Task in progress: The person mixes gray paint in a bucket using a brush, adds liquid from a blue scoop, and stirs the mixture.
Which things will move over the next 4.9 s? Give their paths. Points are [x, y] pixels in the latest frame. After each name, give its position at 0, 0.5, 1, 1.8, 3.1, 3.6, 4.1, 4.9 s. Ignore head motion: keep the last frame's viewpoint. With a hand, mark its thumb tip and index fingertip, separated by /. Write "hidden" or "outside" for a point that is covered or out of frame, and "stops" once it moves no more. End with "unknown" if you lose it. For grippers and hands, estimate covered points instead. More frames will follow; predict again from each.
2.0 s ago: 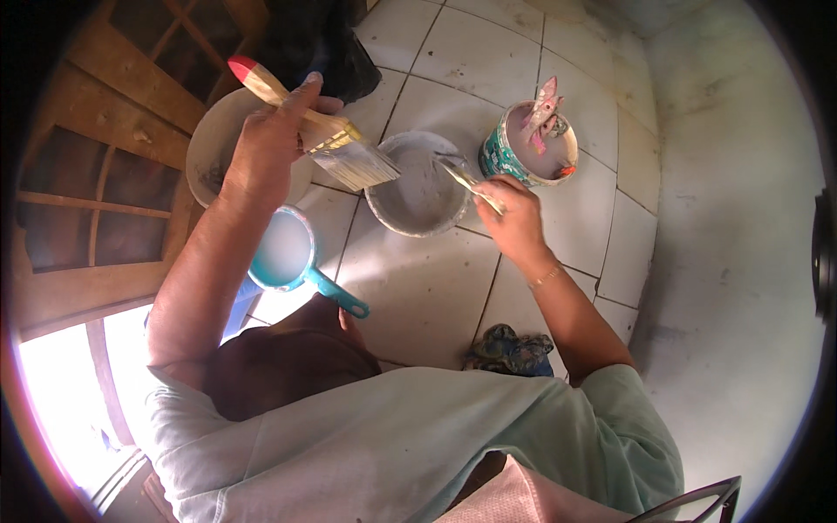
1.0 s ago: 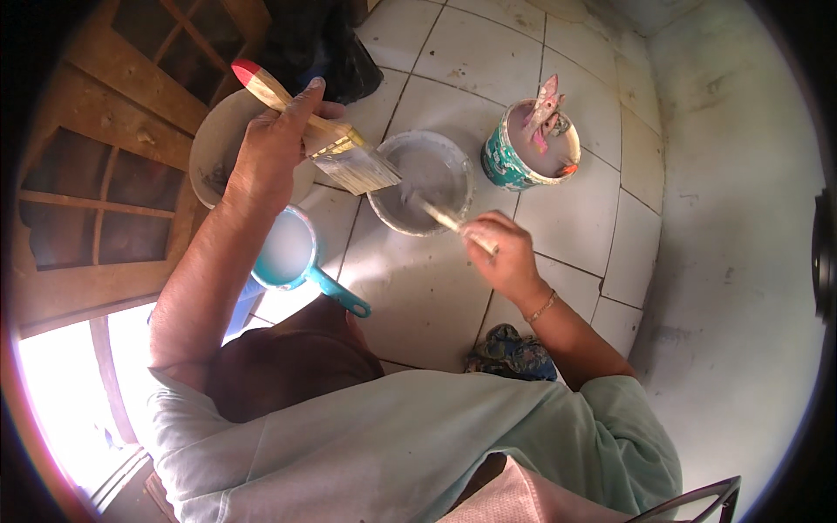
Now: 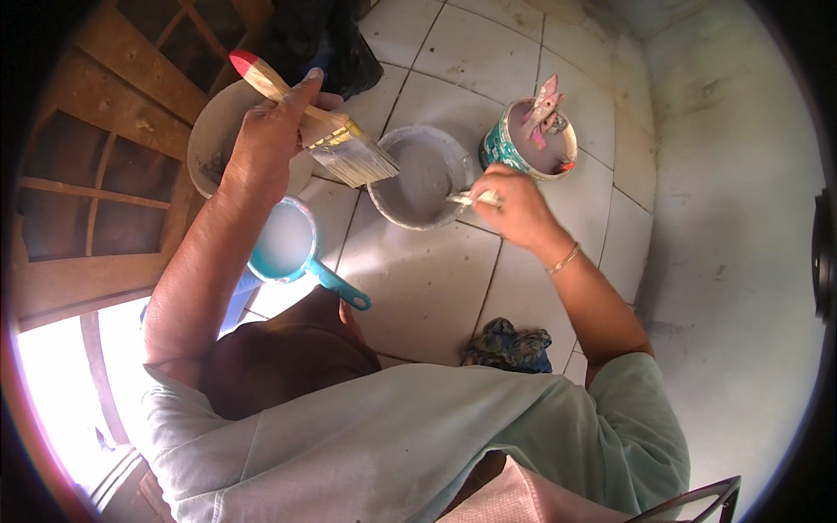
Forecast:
wide paintbrush with red-tipped handle: [327, 131] [332, 130] [342, 120] [408, 129] [418, 96] [430, 86] [417, 81] [425, 88]
wooden stirring stick: [464, 199] [445, 208] [509, 200] [512, 196] [549, 171] [555, 162] [554, 145] [540, 184]
left hand: [317, 78]/[330, 101] [321, 76]/[337, 100] [332, 63]/[348, 95] [409, 94]/[405, 117] [402, 54]/[405, 74] [416, 48]/[423, 62] [399, 41]/[411, 60] [407, 49]/[414, 68]
right hand: [478, 201]/[476, 194] [456, 210]/[455, 203] [547, 208]/[543, 202] [542, 238]/[543, 233] [581, 226]/[593, 213] [584, 219]/[594, 186] [580, 216]/[589, 181] [577, 229]/[578, 204]

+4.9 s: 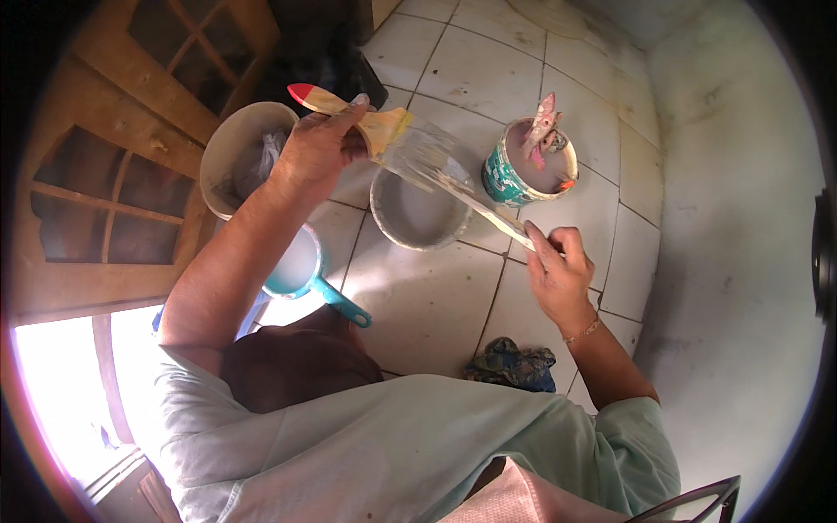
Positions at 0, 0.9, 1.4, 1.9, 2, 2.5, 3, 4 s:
wide paintbrush with red-tipped handle: [379, 129] [387, 121] [366, 117] [374, 115] [383, 123] [413, 184] [386, 172] [359, 117]
wooden stirring stick: [484, 211] [491, 215] [497, 210] [585, 181] [562, 184] [501, 65] stops
green labeled paint bucket: [530, 165] [530, 165] [530, 165] [530, 165] [530, 165] [530, 165] [530, 165] [486, 116]
left hand: [359, 97]/[371, 111] [363, 87]/[382, 99] [344, 86]/[360, 98] [351, 84]/[367, 94] [360, 92]/[374, 100] [414, 155]/[415, 161] [395, 150]/[385, 157] [365, 98]/[357, 92]
right hand: [537, 251]/[532, 227] [528, 260]/[506, 257] [546, 254]/[546, 250] [625, 181]/[622, 179] [592, 172]/[593, 174] [440, 150]/[447, 123] [554, 194]/[550, 186] [510, 116]/[512, 107]

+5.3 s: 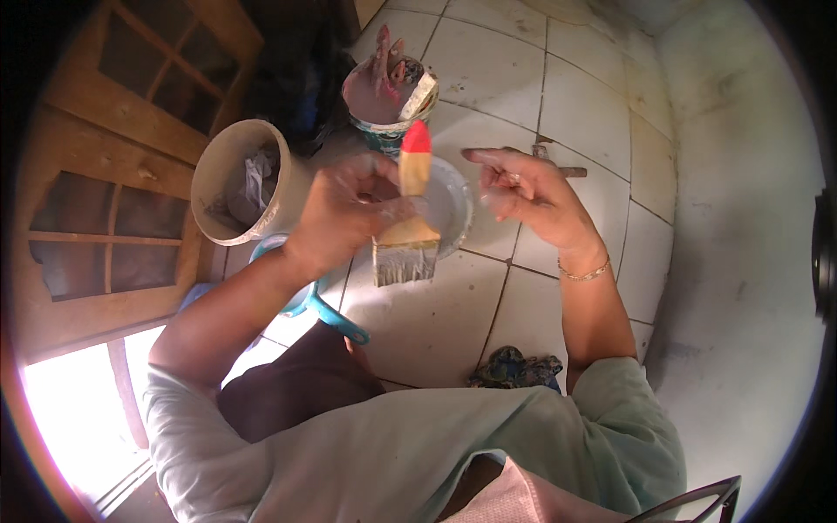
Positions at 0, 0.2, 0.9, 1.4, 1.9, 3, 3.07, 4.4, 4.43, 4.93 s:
wide paintbrush with red-tipped handle: [408, 229] [502, 272] [687, 389] [671, 442] [662, 420] [612, 438] [615, 430] [683, 375] [680, 378] [647, 378]
left hand: [416, 203]/[405, 184] [518, 250]/[501, 230] [671, 399]/[685, 346] [656, 440]/[676, 420] [648, 412]/[665, 416] [663, 439]/[670, 422] [664, 406]/[668, 385] [289, 323]/[282, 321] [284, 323]/[279, 321] [276, 310]/[270, 307]
right hand: [485, 197]/[474, 169] [532, 242]/[516, 200] [712, 381]/[721, 359] [694, 466]/[704, 441] [698, 437]/[697, 381] [647, 416]/[641, 401] [647, 408]/[643, 395] [715, 360]/[713, 356] [713, 362]/[711, 357] [684, 358]/[682, 358]

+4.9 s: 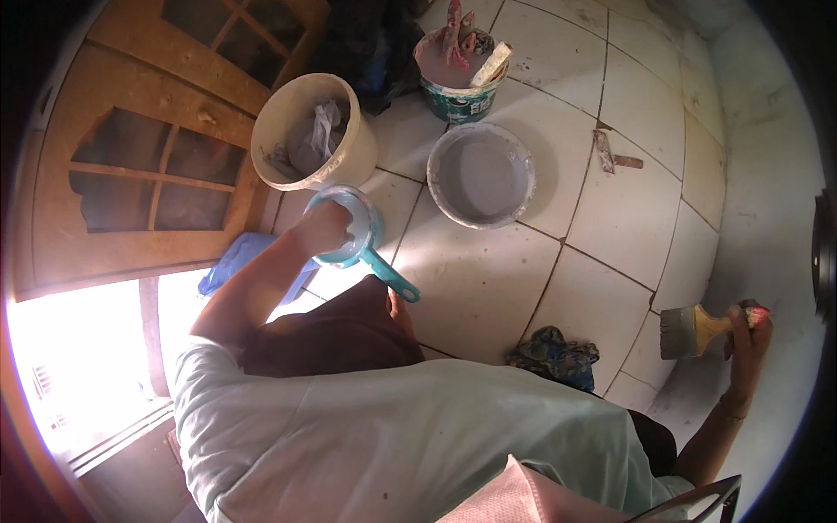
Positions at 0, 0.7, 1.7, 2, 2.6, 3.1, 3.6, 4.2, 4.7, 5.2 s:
wide paintbrush with red-tipped handle: [704, 328] [702, 316] [693, 313] [693, 309] [684, 311] [681, 306] [684, 309] [685, 311] [693, 310] [698, 326]
left hand: [345, 232]/[339, 230] [353, 228]/[341, 230] [351, 229]/[360, 227] [353, 226]/[366, 217] [348, 230]/[345, 227] [354, 222]/[359, 219] [348, 189]/[370, 221] [361, 222]/[361, 216] [381, 211]/[379, 212] [360, 215]/[359, 212]
right hand: [737, 309]/[734, 312] [732, 297]/[730, 306] [723, 291]/[722, 304] [723, 289]/[721, 301] [713, 293]/[714, 300] [706, 288]/[709, 287] [711, 291]/[713, 292] [710, 296]/[713, 296] [721, 296]/[724, 293] [731, 313]/[733, 313]

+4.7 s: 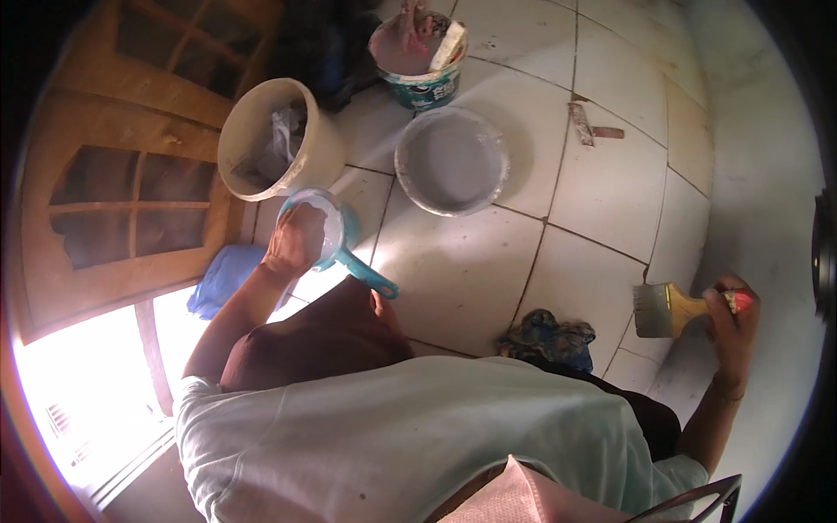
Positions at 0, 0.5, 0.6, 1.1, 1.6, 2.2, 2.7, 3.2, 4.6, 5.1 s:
wide paintbrush with red-tipped handle: [680, 307] [685, 327] [687, 328] [703, 312] [712, 302] [738, 306] [766, 329] [785, 322] [785, 309] [780, 299]
left hand: [323, 221]/[320, 222] [296, 230]/[294, 227] [307, 235]/[305, 234] [323, 217]/[314, 212] [349, 206]/[341, 207] [613, 314]/[619, 308] [616, 366]/[623, 360] [686, 312]/[689, 302] [498, 154]/[503, 158] [510, 155]/[503, 152]
right hand: [713, 291]/[717, 287] [725, 313]/[728, 312] [720, 316]/[723, 314] [745, 297]/[736, 305] [748, 287]/[741, 291] [762, 301]/[755, 302] [786, 325]/[778, 329] [802, 328]/[795, 325] [810, 317]/[800, 310] [807, 303]/[796, 299]

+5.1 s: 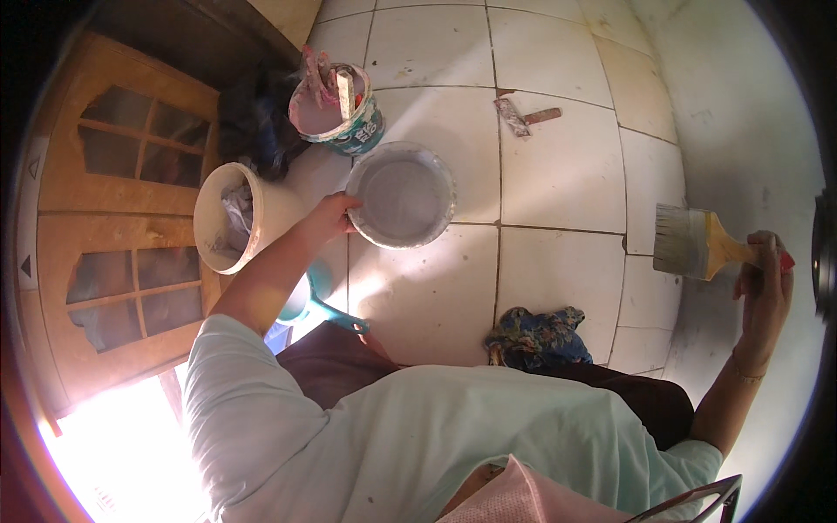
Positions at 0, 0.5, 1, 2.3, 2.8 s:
wide paintbrush with red-tipped handle: [722, 247] [740, 245] [639, 155] [676, 195] [663, 270]
round tub of gray paint: [400, 195] [434, 184] [462, 133] [476, 161] [433, 282]
left hand: [359, 200]/[363, 196] [388, 187]/[401, 177] [423, 95]/[429, 93] [625, 12]/outside [594, 106]/[573, 105]
right hand: [773, 238]/[754, 236] [791, 237]/[771, 237] [662, 152]/[661, 152] [683, 214]/[684, 205] [670, 283]/[665, 271]

